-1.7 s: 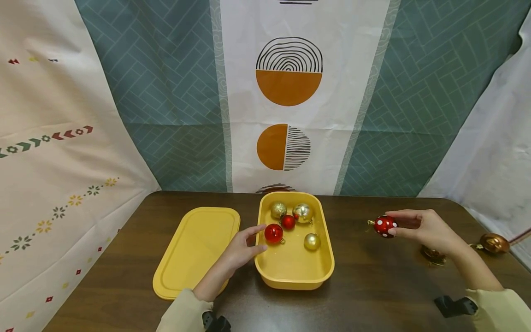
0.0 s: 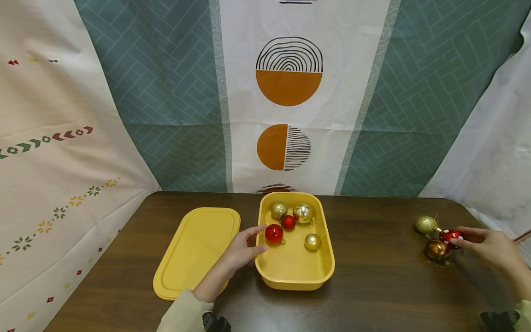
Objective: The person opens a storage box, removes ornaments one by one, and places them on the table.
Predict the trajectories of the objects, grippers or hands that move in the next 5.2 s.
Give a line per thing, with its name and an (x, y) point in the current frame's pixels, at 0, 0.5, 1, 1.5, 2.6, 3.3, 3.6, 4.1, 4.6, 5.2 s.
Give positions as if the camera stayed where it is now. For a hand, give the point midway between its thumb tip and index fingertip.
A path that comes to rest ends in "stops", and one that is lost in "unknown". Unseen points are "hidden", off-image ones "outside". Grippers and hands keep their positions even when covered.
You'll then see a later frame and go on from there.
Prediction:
large shiny red ornament: (274, 234) (274, 234) (274, 234) (274, 234) (274, 234) (274, 234) (273, 233) (274, 238) (288, 227) (331, 215)
right hand: (455, 235) (449, 237) (451, 236) (430, 222) (308, 221) (273, 233) (271, 233) (271, 237) (287, 228) (331, 215)

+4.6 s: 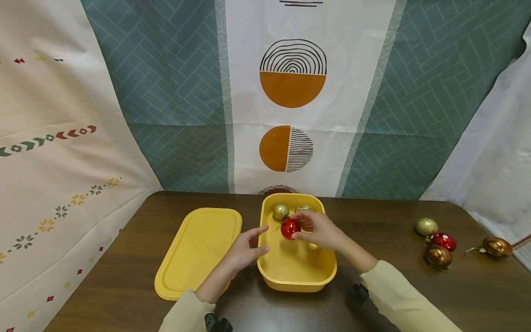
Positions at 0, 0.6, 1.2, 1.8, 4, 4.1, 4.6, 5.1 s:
large shiny red ornament: (290, 229) (334, 217) (374, 217) (428, 225) (468, 260) stops
right hand: (289, 229) (334, 217) (377, 218) (432, 227) (464, 240) (462, 236) (411, 216) (354, 208)

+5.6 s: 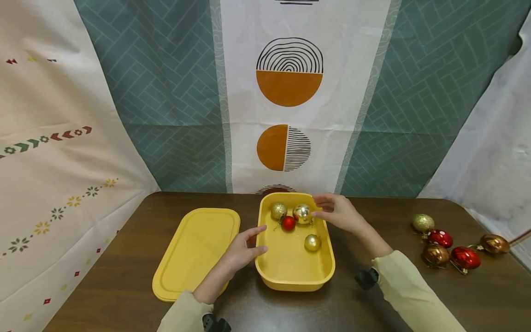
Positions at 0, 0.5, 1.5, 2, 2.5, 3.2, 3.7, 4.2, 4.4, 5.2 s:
large shiny gold ornament: (303, 214) (302, 213) (300, 212) (300, 210) (330, 204) (397, 224) (410, 234) (411, 234) (411, 234) (396, 238)
right hand: (312, 206) (299, 208) (301, 215) (299, 210) (333, 205) (400, 223) (414, 232) (414, 232) (414, 232) (365, 209)

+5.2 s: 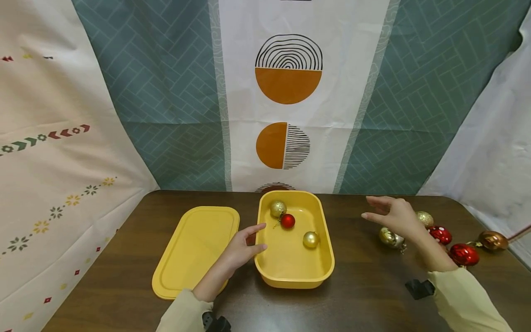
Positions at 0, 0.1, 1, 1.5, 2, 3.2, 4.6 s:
small matte gold ornament: (311, 240) (311, 240) (311, 240) (307, 239) (307, 238) (376, 240) (413, 256)
right hand: (364, 207) (353, 206) (303, 234) (308, 239) (306, 239) (374, 240) (412, 257)

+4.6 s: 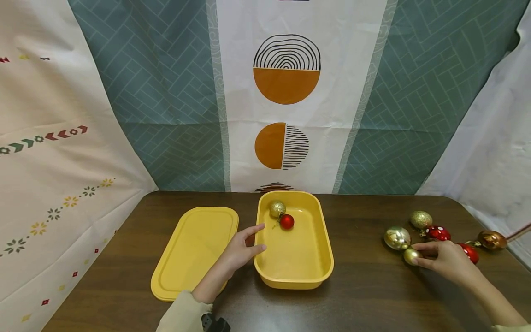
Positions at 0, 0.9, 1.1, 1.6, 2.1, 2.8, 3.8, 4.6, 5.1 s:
small matte gold ornament: (412, 256) (425, 261) stops
small matte red ornament: (286, 221) (286, 221) (286, 221) (286, 221) (286, 221) (286, 221) (286, 223) (305, 217) (346, 214)
right hand: (411, 257) (407, 250) (394, 242) (344, 223) (309, 216) (286, 217) (281, 222) (304, 218) (346, 214)

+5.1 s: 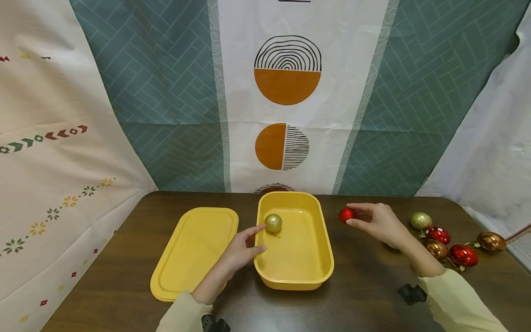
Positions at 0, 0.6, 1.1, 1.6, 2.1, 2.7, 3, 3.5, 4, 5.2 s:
small matte red ornament: (346, 215) (399, 213) (400, 218) (398, 222) stops
right hand: (346, 215) (399, 213) (401, 218) (399, 222) (398, 223) (396, 207) (376, 204) (330, 206) (292, 219) (271, 227)

